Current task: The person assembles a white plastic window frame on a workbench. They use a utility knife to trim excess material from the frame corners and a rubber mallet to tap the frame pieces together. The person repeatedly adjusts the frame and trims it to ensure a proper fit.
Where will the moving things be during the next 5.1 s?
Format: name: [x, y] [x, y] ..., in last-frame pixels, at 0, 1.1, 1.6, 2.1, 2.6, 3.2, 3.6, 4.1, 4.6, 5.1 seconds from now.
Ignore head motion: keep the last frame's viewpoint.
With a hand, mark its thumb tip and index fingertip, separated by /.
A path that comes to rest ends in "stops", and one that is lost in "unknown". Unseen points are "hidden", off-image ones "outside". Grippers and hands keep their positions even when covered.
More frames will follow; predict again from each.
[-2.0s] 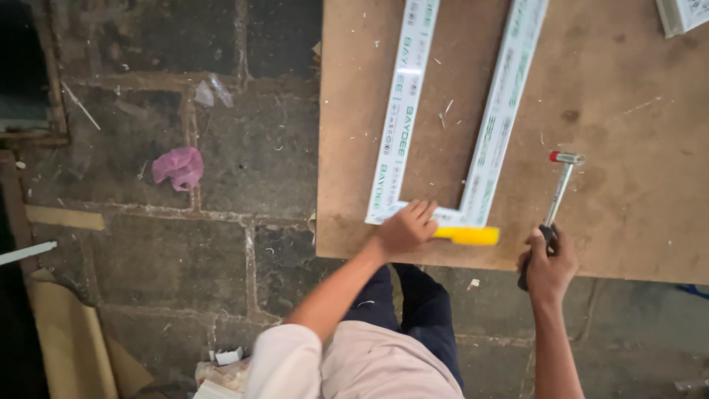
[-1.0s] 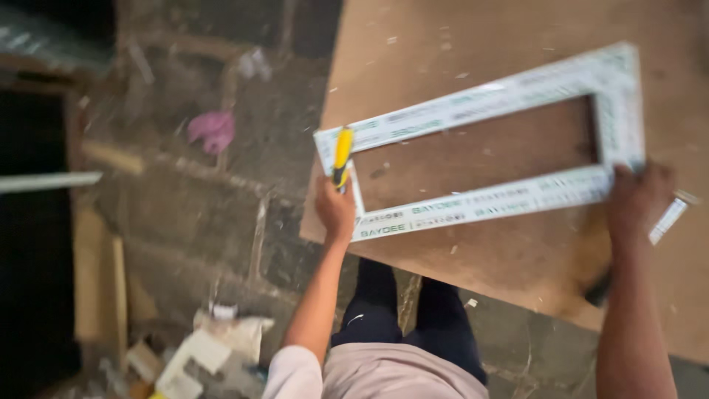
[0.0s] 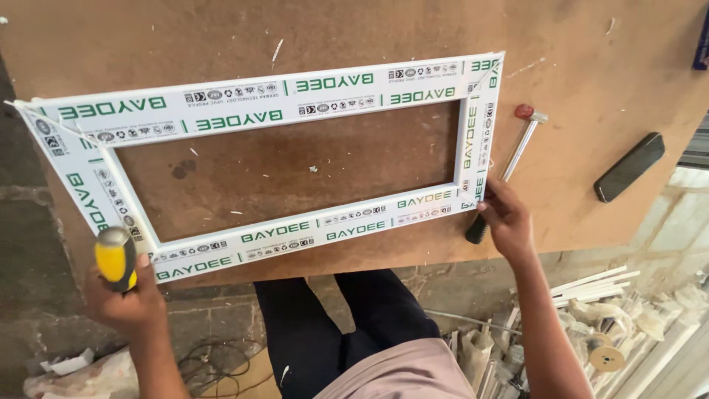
white plastic window frame: [288, 168] [285, 172] [248, 169] [256, 178] [246, 161] [255, 158] [247, 162] [254, 162] [280, 163] [280, 166]
yellow-handled chisel: [116, 266] [238, 173] [228, 175] [225, 181] [220, 169] [236, 167] [220, 171] [185, 176] [250, 182] [246, 178]
left hand: [150, 263]/[123, 270] [76, 117]/[71, 132] [44, 109]/[66, 136] [46, 122]/[75, 125] [42, 113]/[78, 125] [59, 116]/[100, 140] [47, 120]/[84, 134] [58, 121]/[101, 143] [88, 132]/[121, 149] [85, 126]/[122, 148]
right hand: [483, 208]/[487, 181] [268, 213]/[253, 181] [257, 213]/[245, 179] [245, 209]/[232, 175] [249, 215]/[233, 181] [262, 207]/[247, 175] [248, 217]/[229, 182] [204, 204]/[173, 163] [269, 219]/[257, 189] [271, 214]/[257, 185]

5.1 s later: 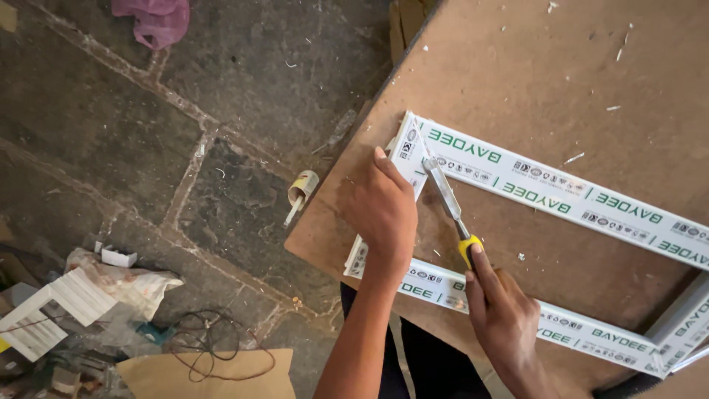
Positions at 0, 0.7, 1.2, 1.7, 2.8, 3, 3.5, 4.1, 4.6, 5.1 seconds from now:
white plastic window frame: [537, 249] [555, 277] [507, 231] [633, 289] [625, 242] [608, 251] [607, 245] [612, 247] [609, 245] [608, 241]
yellow-handled chisel: [464, 234] [444, 153] [506, 266] [657, 228] [524, 220] [543, 211] [524, 224] [549, 147] [520, 210] [534, 204]
left hand: [381, 150]/[384, 171] [409, 169]/[395, 181] [366, 254]/[343, 269] [560, 303]/[538, 263] [551, 140]/[540, 86] [539, 146]/[524, 96] [543, 146]/[523, 102] stops
right hand: [471, 273]/[478, 246] [450, 208]/[467, 175] [514, 306]/[541, 281] [628, 258]/[692, 231] [505, 258]/[535, 235] [522, 235]/[559, 209] [504, 264]/[533, 243] [526, 193]/[557, 170] [500, 247]/[531, 227] [514, 240]/[546, 215]

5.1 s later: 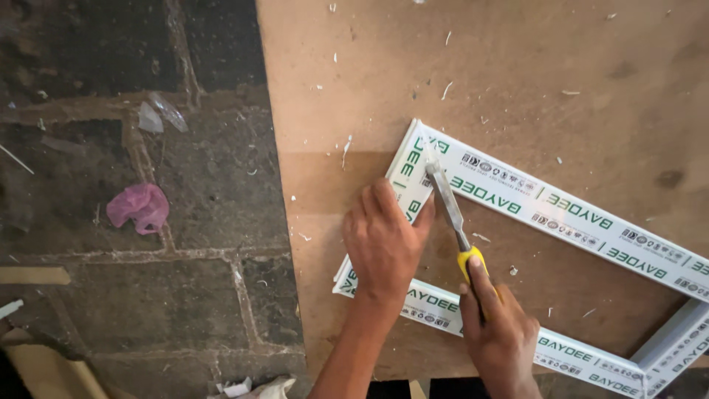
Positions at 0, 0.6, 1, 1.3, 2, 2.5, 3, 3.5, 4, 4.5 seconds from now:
white plastic window frame: [532, 272] [531, 264] [541, 275] [533, 256] [558, 277] [562, 290] [556, 292] [560, 289] [545, 268] [556, 284]
yellow-handled chisel: [464, 246] [461, 234] [465, 234] [450, 218] [451, 238] [459, 244] [455, 247] [441, 224] [426, 185] [428, 75]
left hand: [430, 198]/[387, 184] [425, 194]/[383, 183] [432, 195]/[386, 181] [424, 197]/[378, 180] [427, 204]/[375, 183] [426, 194]/[378, 185] [426, 196]/[383, 191] [423, 206]/[378, 196] [421, 204]/[369, 191] [418, 194]/[372, 195]
right hand: [466, 287]/[476, 257] [465, 287]/[471, 252] [463, 278]/[471, 242] [459, 283]/[465, 250] [447, 273]/[456, 238] [458, 280]/[469, 245] [450, 277]/[458, 239] [443, 276]/[450, 242] [436, 254]/[447, 213] [445, 139]/[454, 95]

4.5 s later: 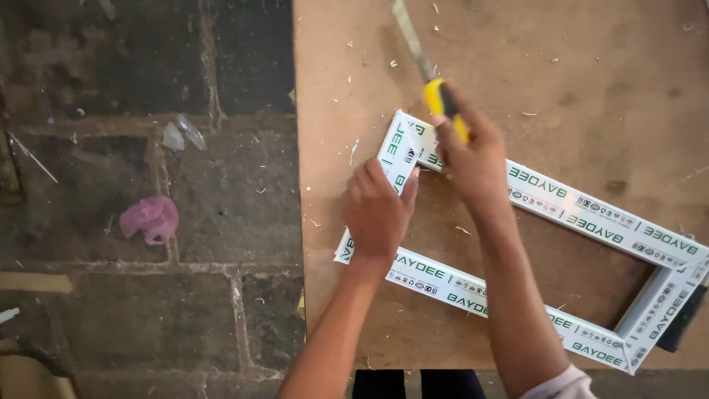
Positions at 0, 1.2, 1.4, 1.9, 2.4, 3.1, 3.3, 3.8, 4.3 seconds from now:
white plastic window frame: [521, 244] [478, 294] [473, 293] [622, 299] [650, 322] [659, 283] [634, 283] [636, 273] [624, 268]
yellow-handled chisel: [430, 78] [506, 294] [505, 297] outside [598, 384] [638, 346] [640, 351] [632, 345] [625, 343]
left hand: [416, 171]/[379, 169] [338, 295]/[300, 286] [353, 376]/[334, 372] outside outside [645, 391]/[673, 346] [632, 376]/[665, 336] [622, 361]/[653, 335] [618, 359]/[643, 330]
right hand: [440, 125]/[448, 96] [516, 327]/[531, 306] [520, 327]/[534, 298] outside [669, 395]/[671, 366] [672, 329]/[683, 308] [665, 335]/[683, 320] [654, 333]/[670, 317] [648, 331]/[663, 317]

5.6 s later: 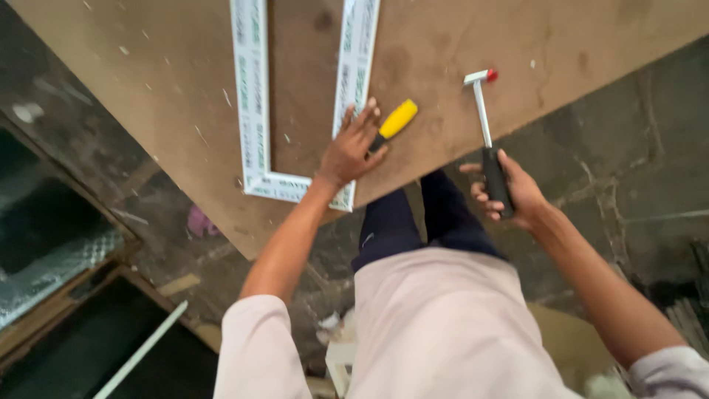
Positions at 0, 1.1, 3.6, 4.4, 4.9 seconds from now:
white plastic window frame: [305, 83] [309, 91] [300, 141] [302, 132] [304, 126]
small red-tipped mallet with black grip: [489, 144] [531, 141] [498, 177] [500, 162] [491, 166]
left hand: [386, 148]/[380, 116] [376, 150]/[372, 121] [378, 142]/[369, 132] [375, 138]/[373, 119] [381, 138]/[378, 121]
right hand: [502, 156]/[469, 170] [492, 167]/[483, 157] [498, 165]/[492, 167] [504, 161]/[497, 145] [494, 167]/[488, 152]

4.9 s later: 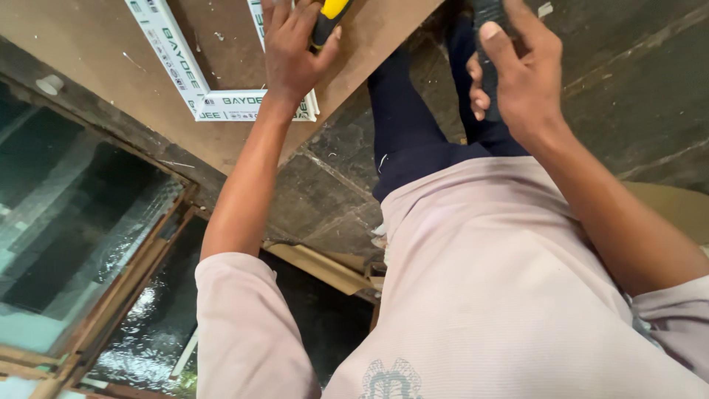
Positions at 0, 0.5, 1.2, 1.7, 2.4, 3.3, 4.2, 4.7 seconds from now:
white plastic window frame: [222, 47] [225, 32] outside [222, 43] [221, 34] outside outside [231, 11]
yellow-handled chisel: [323, 29] [327, 30] [314, 44] [327, 38] [330, 37] [333, 40] [328, 38] [331, 44]
small red-tipped mallet with black grip: [487, 28] [460, 28] [430, 66] [495, 41] [482, 37] [412, 2] outside outside
left hand: [332, 30]/[318, 7] [333, 35]/[321, 11] [323, 44]/[307, 8] [337, 46]/[326, 6] [342, 45]/[329, 5] [338, 45]/[316, 13] [340, 42]/[311, 13] [342, 44]/[308, 35]
right hand: [484, 29]/[477, 4] [468, 48]/[464, 5] [447, 81]/[442, 61] [498, 69]/[492, 32] [483, 65]/[480, 27] [406, 43]/outside outside [379, 7]/outside

